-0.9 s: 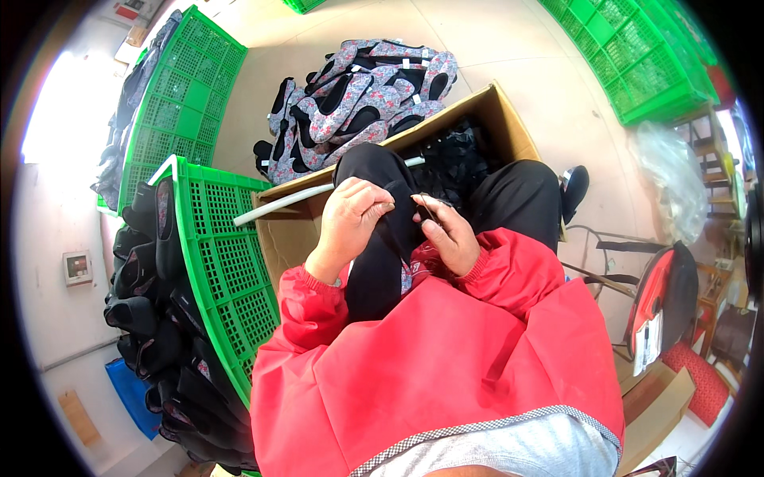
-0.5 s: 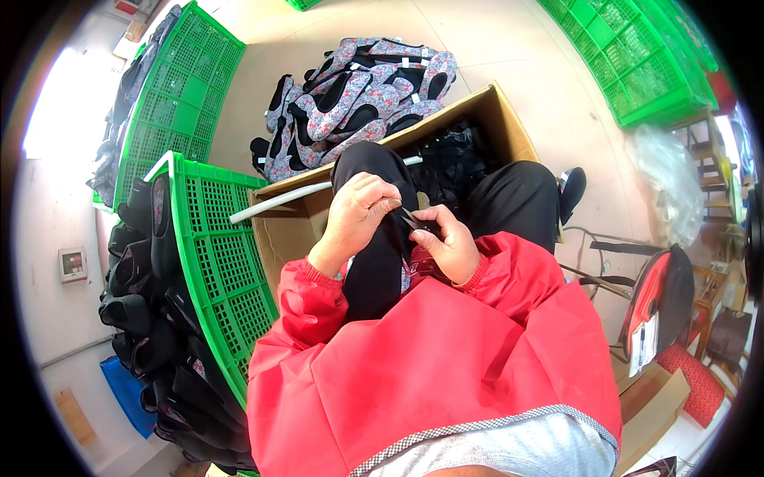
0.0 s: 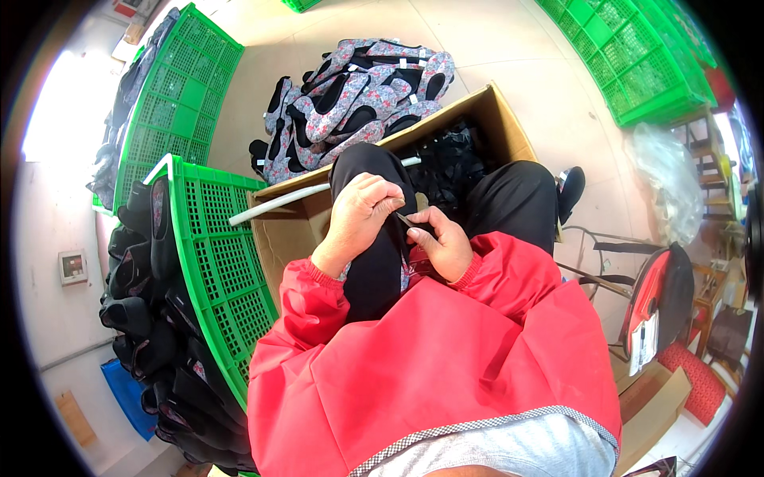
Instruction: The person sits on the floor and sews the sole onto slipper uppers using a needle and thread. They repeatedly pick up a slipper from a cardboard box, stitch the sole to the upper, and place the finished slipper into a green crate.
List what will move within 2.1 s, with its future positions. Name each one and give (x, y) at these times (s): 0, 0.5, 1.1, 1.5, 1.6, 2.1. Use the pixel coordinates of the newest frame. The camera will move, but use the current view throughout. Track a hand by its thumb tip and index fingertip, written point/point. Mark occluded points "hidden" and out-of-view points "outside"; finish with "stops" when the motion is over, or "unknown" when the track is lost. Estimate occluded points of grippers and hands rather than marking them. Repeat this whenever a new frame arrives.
small thread snips: (412, 224) (421, 226) (426, 227) (426, 230) stops
left hand: (399, 201)/(395, 199) (430, 155)/(437, 144) (372, 208)/(371, 199) (369, 232)/(366, 224) (358, 234)/(359, 227) (366, 236)/(367, 225)

